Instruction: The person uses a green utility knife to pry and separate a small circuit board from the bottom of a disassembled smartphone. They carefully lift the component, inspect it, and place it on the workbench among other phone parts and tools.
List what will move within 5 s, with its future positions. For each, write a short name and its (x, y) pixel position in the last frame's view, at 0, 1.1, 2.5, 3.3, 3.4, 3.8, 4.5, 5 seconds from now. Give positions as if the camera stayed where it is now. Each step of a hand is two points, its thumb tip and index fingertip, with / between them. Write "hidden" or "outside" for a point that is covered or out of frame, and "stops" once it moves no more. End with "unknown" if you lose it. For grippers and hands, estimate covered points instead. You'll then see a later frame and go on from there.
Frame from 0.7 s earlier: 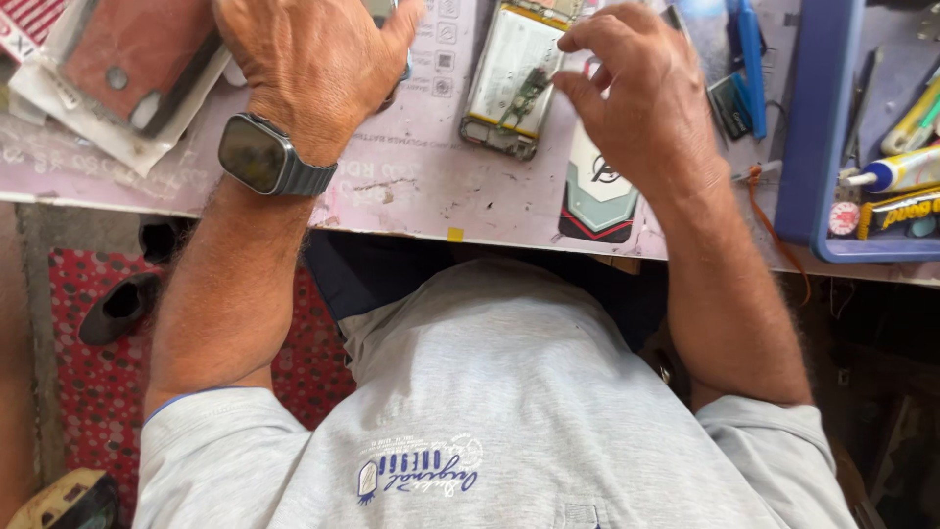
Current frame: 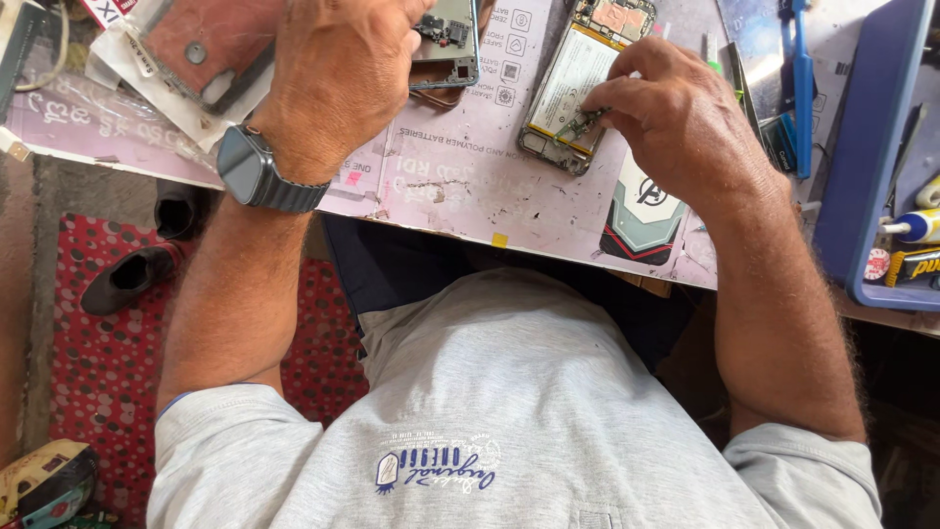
small green circuit board: (579, 126) (598, 138) (573, 143) (592, 139) (607, 129) (583, 122) stops
left hand: (402, 33)/(412, 18) (430, 58)/(426, 36) (546, 142)/(556, 130) (545, 162)/(561, 131) (544, 177)/(567, 155) (548, 191)/(557, 183) (543, 173)/(559, 143) (537, 143)/(557, 114)
right hand: (606, 113)/(590, 103) (611, 140)/(619, 119) (584, 158)/(600, 139) (609, 143)/(626, 123) (620, 131)/(637, 115) (625, 129)/(626, 113) (645, 110)/(655, 107) (678, 161)/(703, 161)

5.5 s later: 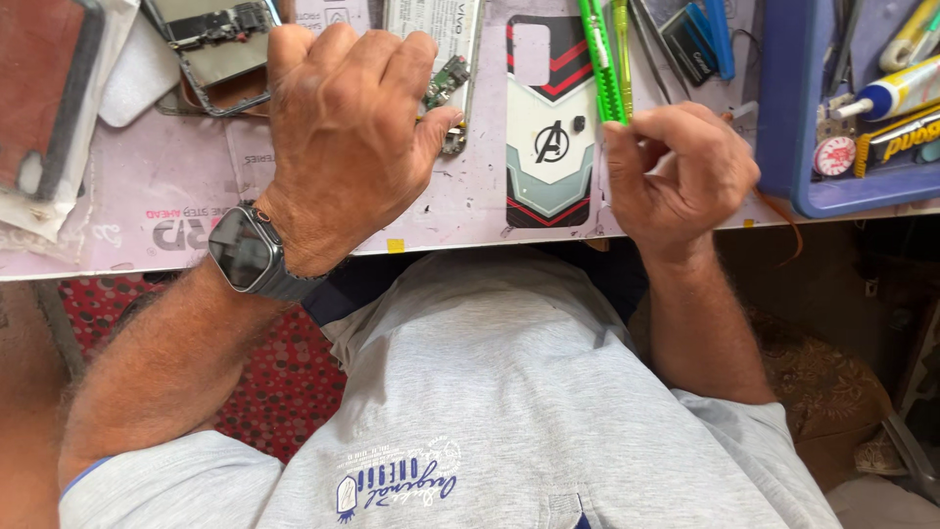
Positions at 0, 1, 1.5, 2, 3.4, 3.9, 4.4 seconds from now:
small green circuit board: (444, 84) (508, 61) (544, 48) outside (474, 41) stops
clear plastic bottle of liquid: hidden hidden hidden hidden (582, 61) (618, 64) (618, 64)
blue plastic-handled tool: (720, 34) (720, 34) hidden hidden hidden (820, 65) (702, 43)
left hand: (450, 117)/(422, 61) (495, 64)/(507, 53) (540, 75)/(519, 61) (492, 2)/outside unknown
right hand: (605, 125)/(639, 123) (560, 88)/(596, 14) outside outside (606, 79)/(642, 19) (724, 115)/(756, 87) (687, 79)/(725, 37)

